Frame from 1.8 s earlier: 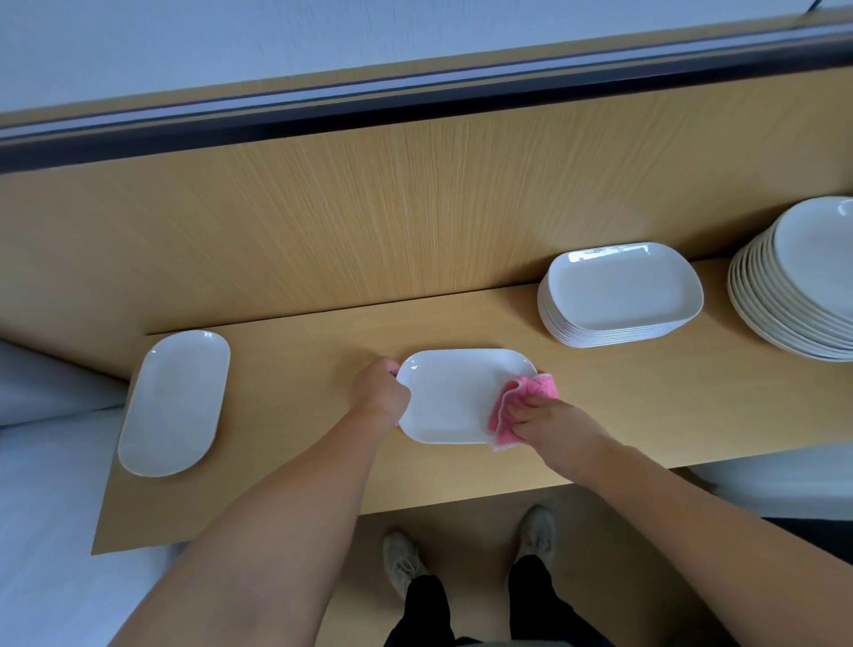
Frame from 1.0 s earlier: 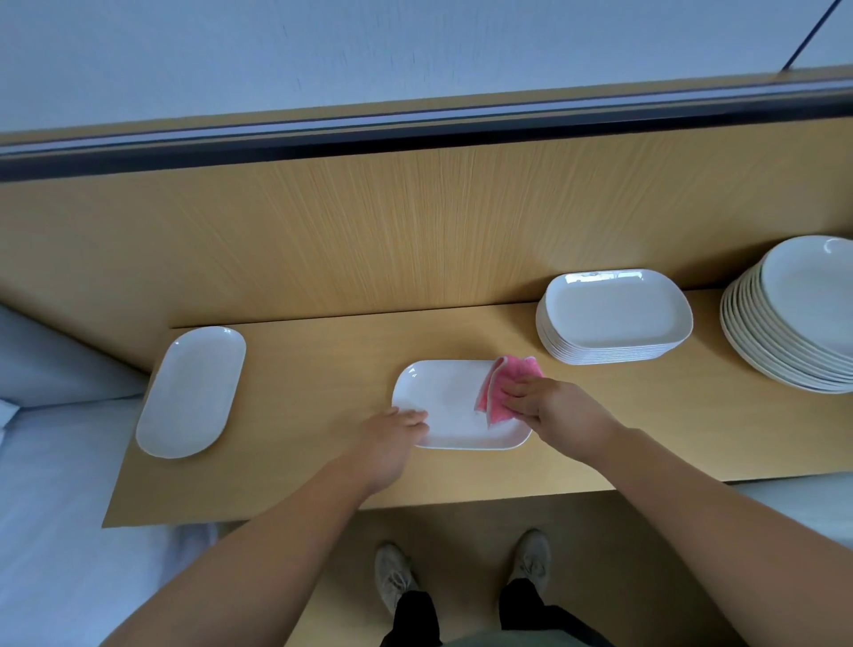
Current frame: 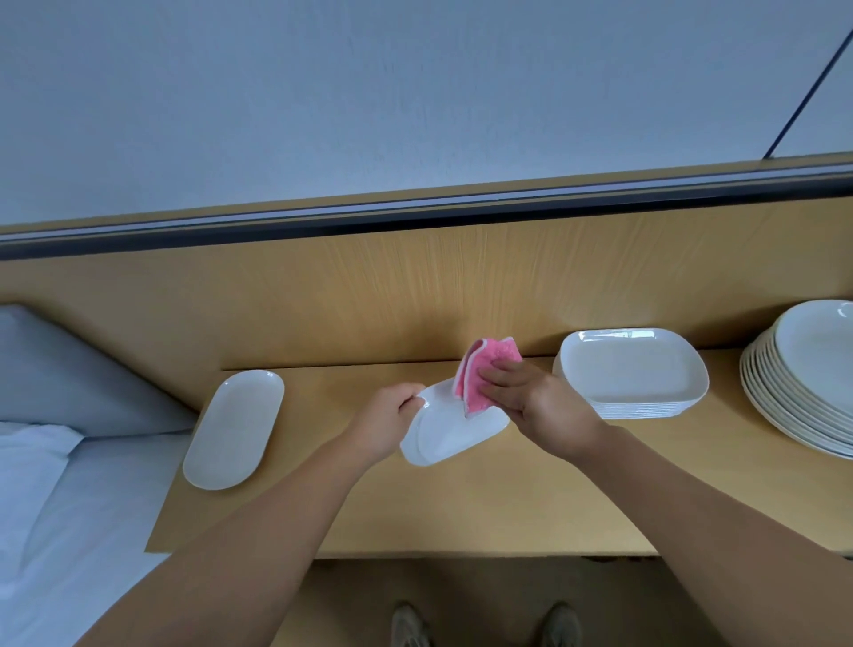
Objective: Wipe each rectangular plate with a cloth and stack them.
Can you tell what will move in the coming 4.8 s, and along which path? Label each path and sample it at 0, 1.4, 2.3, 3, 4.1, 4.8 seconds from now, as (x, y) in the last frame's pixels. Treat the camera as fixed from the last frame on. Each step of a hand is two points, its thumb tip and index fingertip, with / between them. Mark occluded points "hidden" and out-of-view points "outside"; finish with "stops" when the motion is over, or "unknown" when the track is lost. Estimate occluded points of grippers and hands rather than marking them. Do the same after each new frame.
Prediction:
pink cloth: (485, 371) (491, 379) (484, 462) (462, 446) (475, 394) (486, 405)
white rectangular plate: (453, 418) (454, 432) (454, 431) (455, 432) stops
left hand: (419, 399)/(413, 417) (404, 425)/(409, 424) (411, 432)/(418, 420) (413, 436)/(421, 422) (413, 442)/(417, 429) (417, 446)/(418, 433)
right hand: (503, 405)/(482, 390) (498, 394)/(480, 375) (495, 529)/(469, 478) (460, 500)/(441, 463) (495, 438)/(465, 413) (519, 440)/(482, 416)

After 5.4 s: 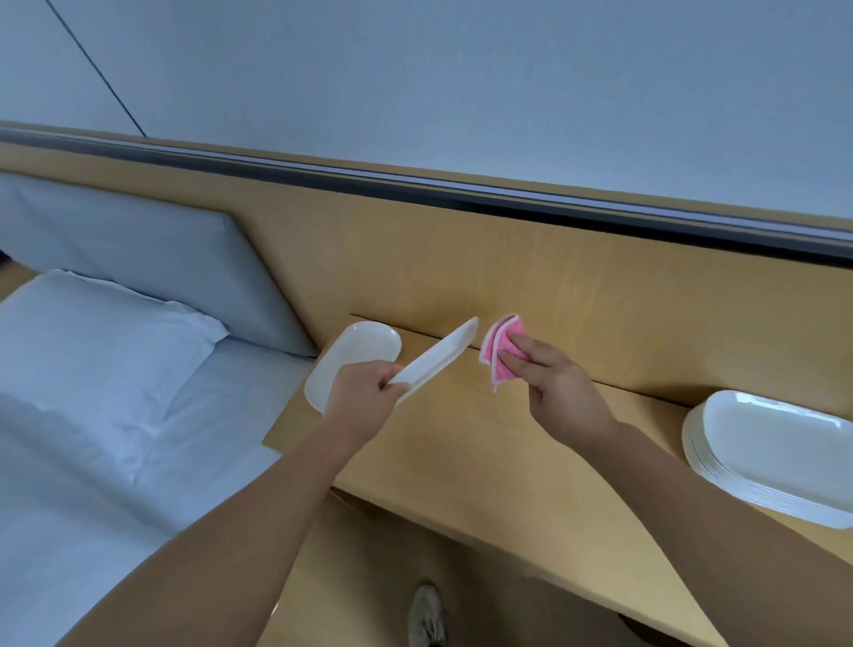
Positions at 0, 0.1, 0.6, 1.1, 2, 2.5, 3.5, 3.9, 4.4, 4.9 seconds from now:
pink cloth: (503, 348) (481, 345) (432, 343) (429, 351) (810, 423) outside outside (696, 393) (594, 415) (552, 440)
white rectangular plate: (432, 363) (406, 357) (355, 364) (359, 368) (345, 366) stops
white rectangular plate: (789, 451) (789, 451) (789, 451) (789, 451) (789, 451) (741, 447) (687, 423) (569, 433) (544, 459) (552, 468)
left hand: (403, 379)/(398, 394) (375, 380)/(374, 391) (341, 391)/(356, 389) (345, 405)/(360, 399) (658, 400)/(625, 413) (703, 414)/(691, 413) (633, 385)/(636, 384) (511, 400)/(511, 395) (484, 424)/(485, 419) (474, 433)/(481, 447)
right hand: (541, 383)/(505, 354) (520, 379)/(483, 351) (461, 367)/(433, 346) (455, 373)/(430, 354) (851, 481)/(807, 427) outside outside (725, 438)/(693, 398) (622, 458)/(590, 419) (541, 471)/(536, 415)

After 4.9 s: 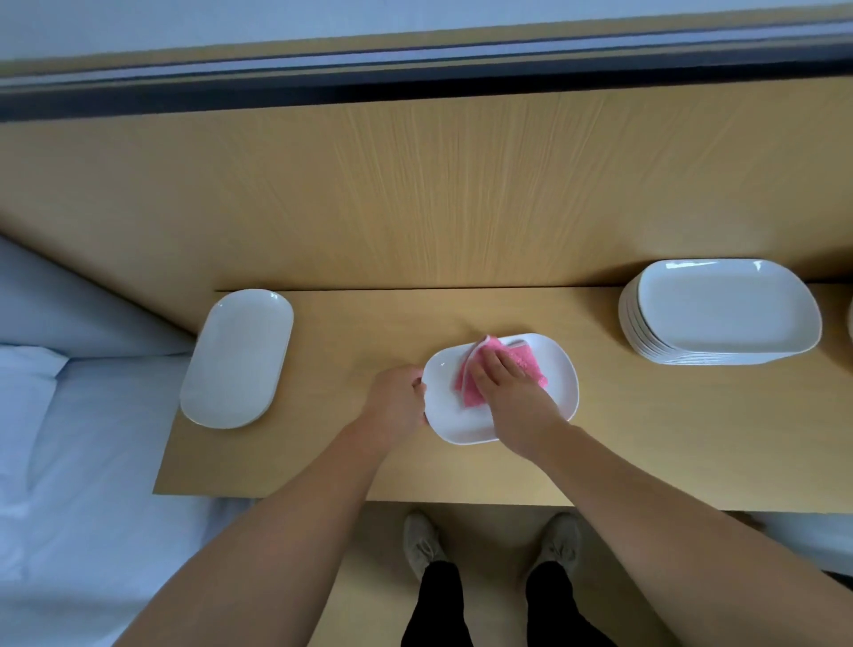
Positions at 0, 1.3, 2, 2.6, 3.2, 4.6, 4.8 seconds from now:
pink cloth: (496, 368) (475, 397) (539, 390) (522, 365) (547, 351) (569, 395) (568, 389)
left hand: (411, 391)/(422, 404) (421, 394)/(430, 391) (425, 385)/(431, 376) (432, 400)/(454, 367) (473, 411)/(454, 366) (473, 438)/(462, 383) (433, 422)/(454, 396)
right hand: (493, 405)/(473, 347) (458, 430)/(443, 406) (542, 439)/(511, 398) (505, 397)/(479, 374) (534, 398)/(521, 351) (604, 424)/(571, 424) (611, 419)/(575, 419)

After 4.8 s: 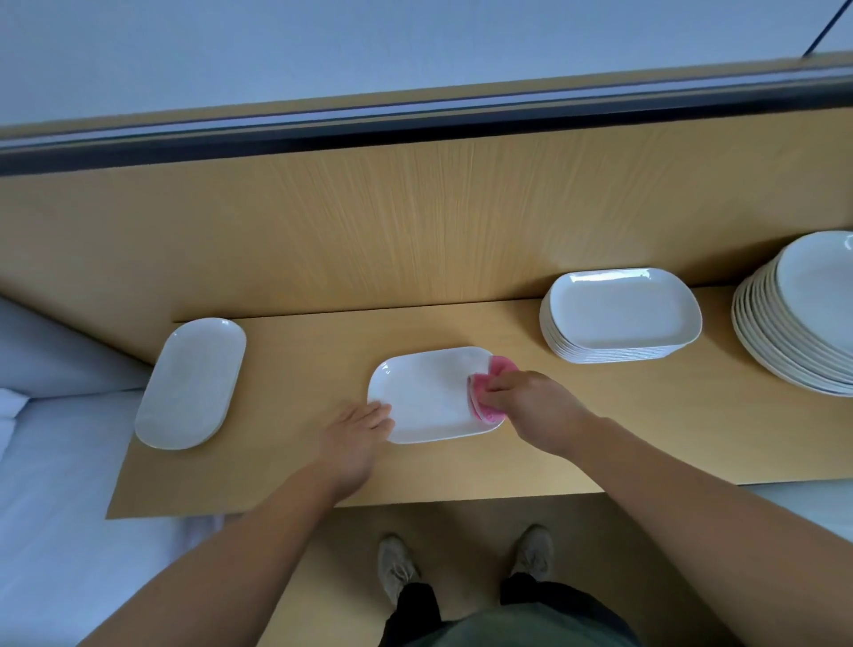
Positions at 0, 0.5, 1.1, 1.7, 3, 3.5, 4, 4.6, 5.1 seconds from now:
pink cloth: (490, 390) (496, 344) (495, 356) (460, 326) (459, 327) (468, 371) (426, 389) (462, 336) (443, 368)
white rectangular plate: (437, 395) (440, 393) (437, 374) (422, 365) (425, 372) (417, 378) (431, 365) (424, 364) (418, 362)
left hand: (374, 429)/(395, 405) (373, 440)/(390, 433) (367, 443)/(390, 427) (369, 349)/(387, 357) (374, 369)/(380, 355) (374, 375)/(380, 363) (379, 374)/(384, 370) (379, 369)/(384, 364) (371, 375)/(373, 370)
right hand: (528, 413)/(497, 415) (511, 355)/(502, 366) (513, 378)/(490, 378) (477, 348)/(449, 334) (459, 324)/(461, 341) (466, 404)/(448, 363) (437, 460)/(409, 413) (461, 366)/(438, 333) (458, 398)/(421, 366)

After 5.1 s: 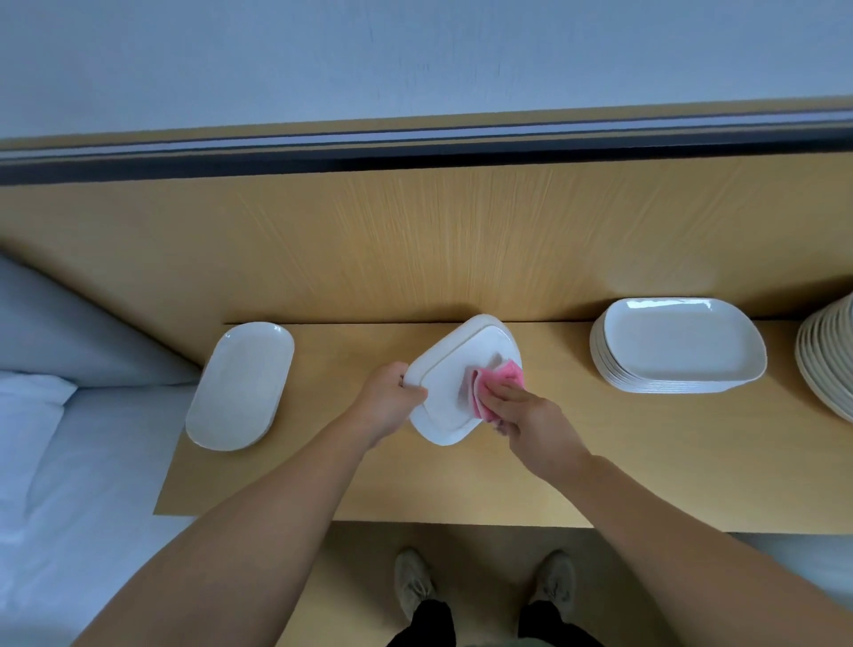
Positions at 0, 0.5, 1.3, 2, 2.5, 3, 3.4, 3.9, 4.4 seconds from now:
pink cloth: (494, 388) (415, 328) (341, 340) (392, 330) (716, 334) (817, 355) (816, 356) (836, 345) (717, 320)
white rectangular plate: (462, 379) (340, 359) (245, 382) stops
white rectangular plate: (685, 340) (685, 340) (685, 340) (685, 340) (685, 340) (666, 340) (663, 340) (666, 339) (553, 361)
left hand: (424, 391)/(425, 386) (305, 402)/(302, 394) (225, 441)/(241, 408) (303, 384)/(293, 395) (541, 336)/(534, 337) (616, 328)/(594, 333) (601, 328)/(591, 337) (596, 319)/(594, 329) (477, 348)/(478, 359)
right hand: (508, 420)/(472, 385) (436, 358)/(392, 330) (371, 365)/(315, 343) (412, 353)/(366, 323) (710, 355)/(687, 340) (802, 380)/(797, 345) (803, 381)/(798, 345) (819, 376)/(815, 336) (710, 349)/(698, 311)

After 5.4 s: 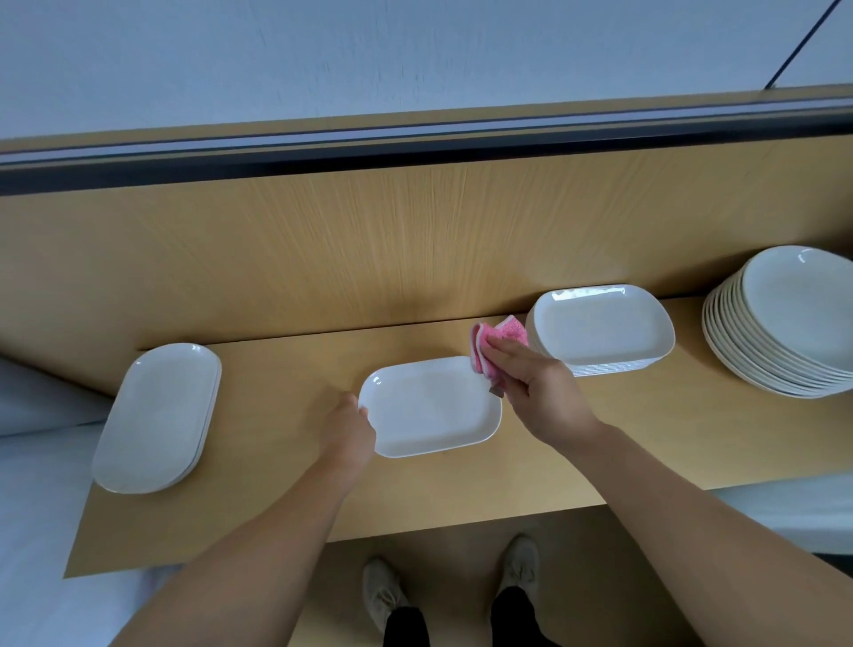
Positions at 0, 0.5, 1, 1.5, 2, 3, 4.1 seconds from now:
pink cloth: (496, 347) (470, 360) (449, 381) (421, 382) (394, 399) (459, 418) (476, 374)
left hand: (358, 409)/(360, 417) (361, 413)/(370, 417) (359, 417)/(376, 405) (360, 418)/(380, 403) (360, 397)/(368, 414) (365, 399)/(372, 409) (410, 427)/(406, 389)
right hand: (506, 375)/(478, 341) (480, 378)/(453, 382) (441, 412)/(431, 372) (416, 418)/(406, 368) (395, 432)/(373, 405) (454, 439)/(449, 447) (475, 410)/(453, 372)

